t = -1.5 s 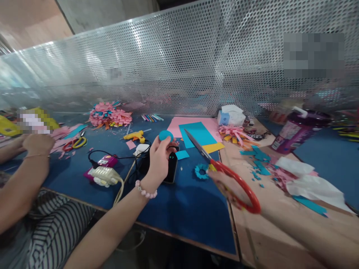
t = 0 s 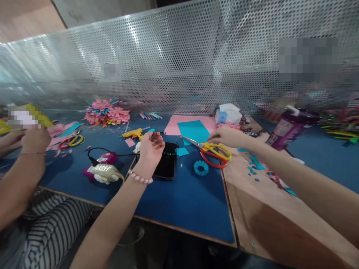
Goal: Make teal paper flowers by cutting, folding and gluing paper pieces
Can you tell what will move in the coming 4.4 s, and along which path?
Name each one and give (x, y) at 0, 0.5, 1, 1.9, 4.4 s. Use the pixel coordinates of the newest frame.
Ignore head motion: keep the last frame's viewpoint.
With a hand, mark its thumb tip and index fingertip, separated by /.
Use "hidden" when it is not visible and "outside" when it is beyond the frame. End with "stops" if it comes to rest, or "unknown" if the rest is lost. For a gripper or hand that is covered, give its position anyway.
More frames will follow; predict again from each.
scissors with red and yellow handles: (203, 147) (203, 147) (213, 148) (217, 156) hidden
rounded teal paper piece: (153, 135) (166, 132) (173, 136) (180, 137) (191, 146)
left hand: (154, 132)/(154, 134) (171, 133)/(169, 134) (177, 135)/(176, 135) (184, 137)/(183, 139) (195, 146)/(195, 149)
right hand: (208, 141)/(209, 144) (211, 155)/(214, 151) (216, 149)/(217, 154) (225, 172)/(216, 169) unknown

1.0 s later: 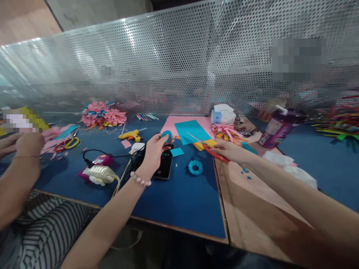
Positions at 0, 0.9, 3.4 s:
scissors with red and yellow handles: (206, 147) (208, 155) hidden
rounded teal paper piece: (167, 136) (174, 137) (183, 146)
left hand: (170, 135)/(170, 136) (177, 137)/(176, 139) (186, 145)/(187, 148)
right hand: (210, 149)/(211, 153) (216, 170)/(208, 167) unknown

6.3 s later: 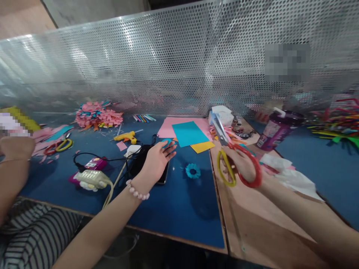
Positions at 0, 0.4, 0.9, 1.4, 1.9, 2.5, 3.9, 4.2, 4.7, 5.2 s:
scissors with red and yellow handles: (227, 146) (196, 138) (194, 142) stops
left hand: (168, 142)/(169, 142) (166, 141)/(166, 142) (165, 141)/(165, 142) (165, 141)/(166, 142) (165, 140)/(165, 141) stops
right hand: (217, 148)/(219, 158) (197, 143)/(203, 142) (186, 175)/(179, 162) (184, 163)/(183, 165) (183, 162)/(183, 165) (182, 162)/(182, 162) (182, 163)/(182, 164) (184, 163)/(184, 164) (182, 167)/(181, 168) (190, 166)/(176, 168)

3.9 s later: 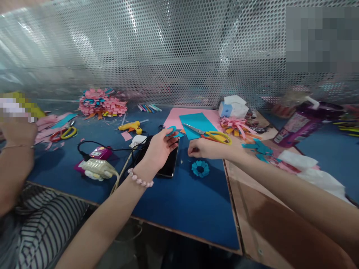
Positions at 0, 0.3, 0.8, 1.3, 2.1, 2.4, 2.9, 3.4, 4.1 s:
rounded teal paper piece: (172, 131) (172, 131) (171, 130) (171, 130) (171, 130) (172, 129) (171, 129) (176, 132) (187, 139)
left hand: (174, 129)/(174, 131) (174, 129)/(174, 130) (174, 127)/(173, 129) (173, 127)/(174, 129) (173, 128)/(173, 129) (174, 128)/(174, 129) (173, 127)/(173, 129) (179, 130)/(179, 132) (193, 142)/(190, 142)
right hand: (191, 156)/(191, 157) (193, 156)/(193, 158) (191, 161)/(190, 161) (200, 160)/(185, 161) (215, 160)/(190, 161) (223, 154)/(202, 157) (234, 160)/(215, 160) unknown

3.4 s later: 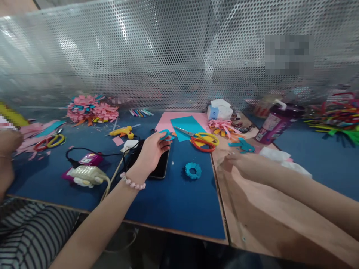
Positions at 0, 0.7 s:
rounded teal paper piece: (165, 134) (176, 141)
left hand: (168, 133)/(168, 134) (182, 144)/(179, 144)

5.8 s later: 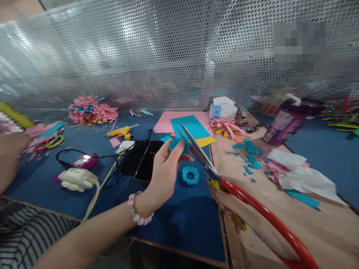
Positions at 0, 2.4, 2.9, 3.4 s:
scissors with red and yellow handles: (216, 176) hidden (219, 185) (219, 185)

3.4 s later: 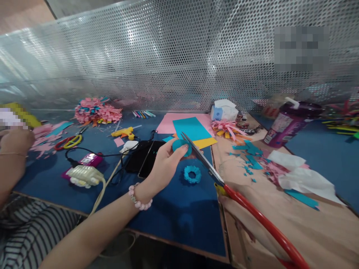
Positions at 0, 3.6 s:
rounded teal paper piece: (182, 146) (199, 134)
left hand: (188, 145)/(190, 149) (199, 127)/(199, 141)

